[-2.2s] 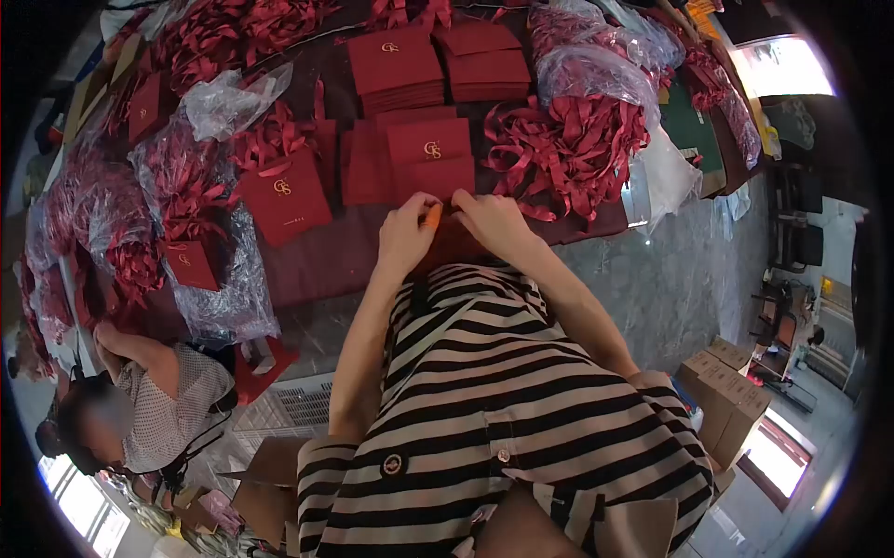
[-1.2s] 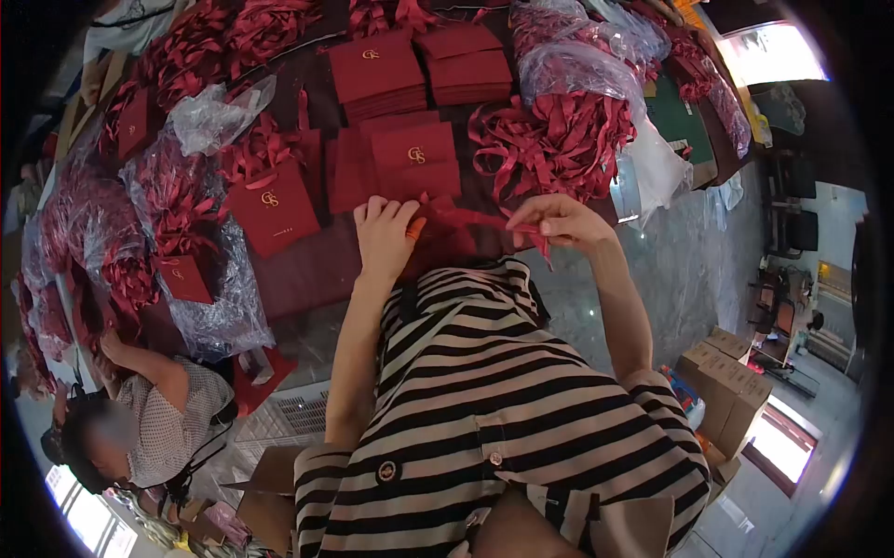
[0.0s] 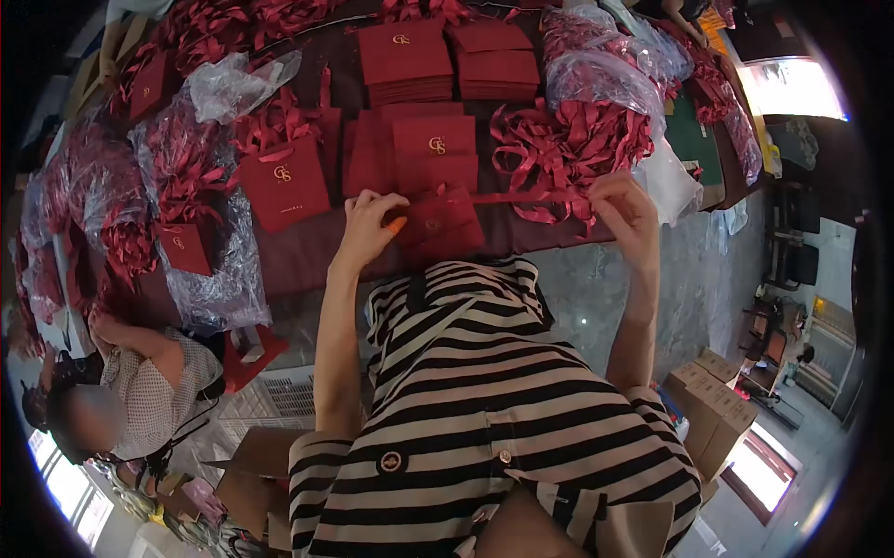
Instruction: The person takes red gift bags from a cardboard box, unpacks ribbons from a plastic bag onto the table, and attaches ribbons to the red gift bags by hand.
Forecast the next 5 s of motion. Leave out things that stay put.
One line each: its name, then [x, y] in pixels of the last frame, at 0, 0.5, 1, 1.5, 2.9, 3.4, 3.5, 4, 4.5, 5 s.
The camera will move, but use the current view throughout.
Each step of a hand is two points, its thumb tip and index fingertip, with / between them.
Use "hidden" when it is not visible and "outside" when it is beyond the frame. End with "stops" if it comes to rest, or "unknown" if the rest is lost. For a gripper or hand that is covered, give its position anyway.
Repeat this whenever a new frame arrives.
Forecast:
red gift bag with gold logo: [440, 226] [437, 230] [427, 239] [423, 242] [463, 241] [452, 235] [455, 235] [379, 191] [422, 212] [427, 222]
red satin ribbon: [517, 197] [456, 193] [467, 196] [468, 193] [483, 246] [476, 247] [479, 247] [374, 154] [410, 144] [414, 166]
red satin ribbon: hidden hidden hidden hidden hidden hidden hidden [544, 194] [556, 197] [490, 183]
left hand: [400, 220]/[404, 203] [416, 217]/[413, 200] [414, 218]/[413, 200] [414, 216]/[415, 198] [440, 237]/[456, 225] [444, 244]/[432, 200] [443, 247]/[445, 220] [384, 223]/[364, 159] [427, 197]/[426, 163] [415, 196]/[415, 179]
right hand: [590, 200]/[588, 198] [446, 228]/[451, 216] [429, 214]/[432, 209] [423, 213]/[426, 208] [460, 224]/[447, 213] [463, 226]/[460, 217] [471, 211]/[467, 204] [559, 187]/[555, 175] [568, 199]/[567, 189] [454, 196]/[458, 192]

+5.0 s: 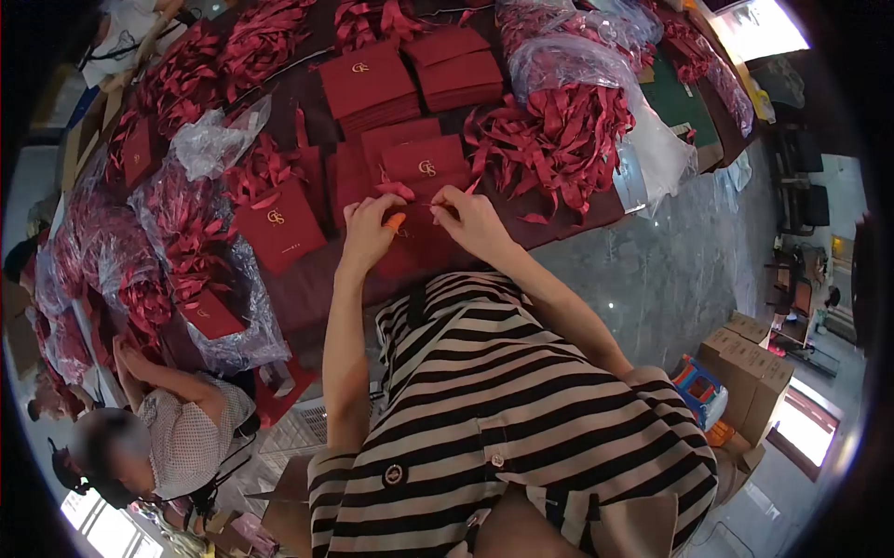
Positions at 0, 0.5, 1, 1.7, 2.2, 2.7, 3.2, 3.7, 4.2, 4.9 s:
red gift bag with gold logo: [416, 240] [417, 252] [426, 253] [426, 261] [424, 257] [433, 249] [429, 245] [418, 256] stops
red satin ribbon: [394, 188] [393, 195] [393, 201] [404, 207] [410, 210] [400, 204] [404, 205] stops
red satin ribbon: [468, 191] [467, 194] [470, 192] [466, 206] [428, 221] [467, 232] [475, 212] [458, 214] stops
left hand: [401, 217]/[398, 201] [401, 224]/[406, 206] [405, 231]/[410, 211] [416, 232]/[417, 228] [402, 215]/[405, 209] [409, 234]/[404, 220] [390, 252]/[390, 219] [396, 246]/[397, 223] stops
right hand: [436, 210]/[439, 207] [428, 221]/[434, 217] [421, 217]/[428, 210] [434, 242]/[440, 233] [443, 251]/[441, 225] [522, 250]/[495, 249] [530, 203]/[524, 208] [415, 239]/[422, 238] [412, 240]/[418, 236] [408, 239]/[415, 229]

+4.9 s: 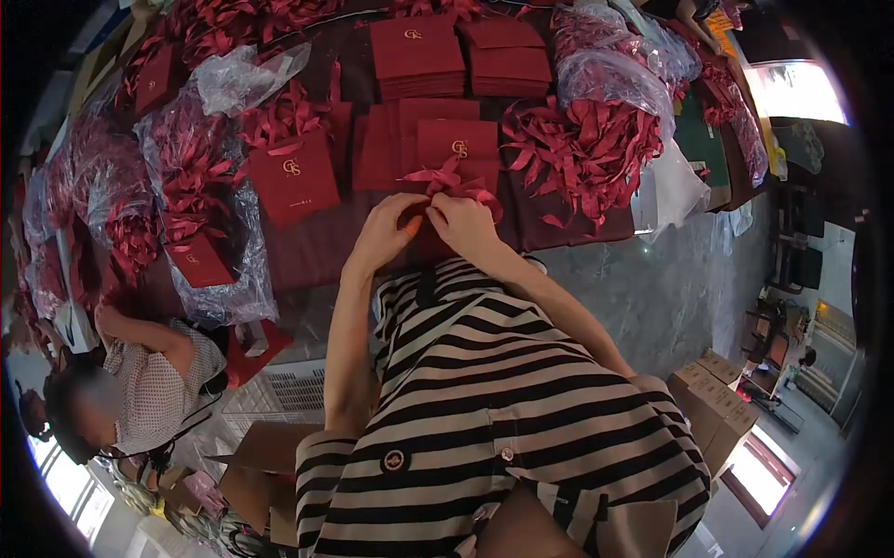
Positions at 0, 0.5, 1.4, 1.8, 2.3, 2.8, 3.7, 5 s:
red gift bag with gold logo: [430, 241] [456, 236] [467, 228] [389, 191] [303, 183] stops
red gift bag with gold logo: [458, 152] [458, 152] [458, 152] [458, 152] [458, 152] [464, 211] [454, 230] [460, 235]
red satin ribbon: [434, 176] [434, 189] [483, 234] [381, 141] [274, 142] stops
red satin ribbon: [482, 197] [457, 209] [487, 242] [398, 152] [284, 151] stops
red satin ribbon: hidden hidden hidden hidden [520, 140] [523, 195] [466, 194] [461, 199]
left hand: [420, 220]/[425, 198] [434, 217]/[436, 201] [460, 235]/[450, 204] [377, 200]/[341, 167] [396, 174]/[382, 142] [436, 197]/[434, 165] [442, 198]/[444, 182] [445, 205]/[448, 193]
right hand: [429, 215]/[437, 206] [443, 180]/[449, 170] [481, 192]/[478, 195] [551, 119]/[538, 117] [509, 170]/[509, 164] [535, 191]/[536, 179] [465, 197]/[469, 191] [464, 202]/[471, 196]

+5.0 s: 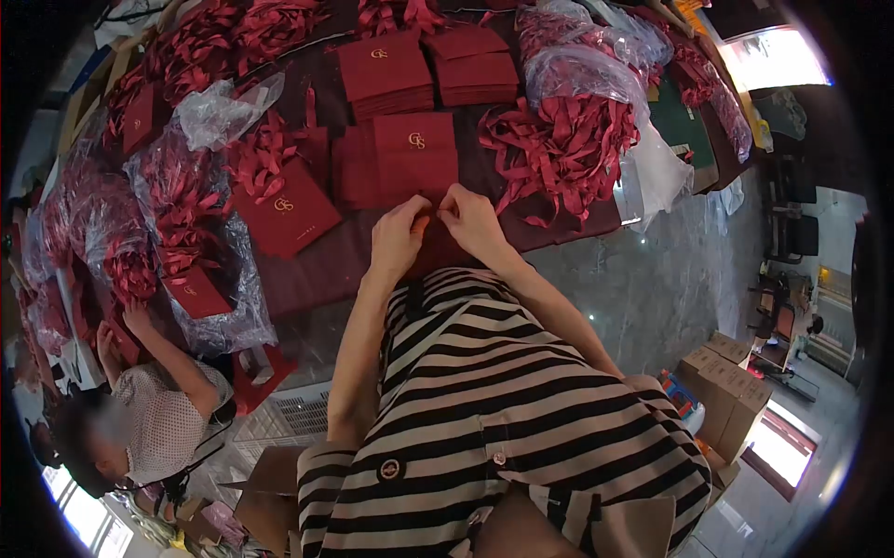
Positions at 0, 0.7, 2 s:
red satin ribbon: [440, 209] [445, 202] [487, 204]
left hand: [425, 217]/[426, 206] [433, 210]/[434, 209] [398, 230]/[405, 204]
right hand: [443, 213]/[450, 206] [442, 225]/[451, 213] [568, 220]/[545, 209]

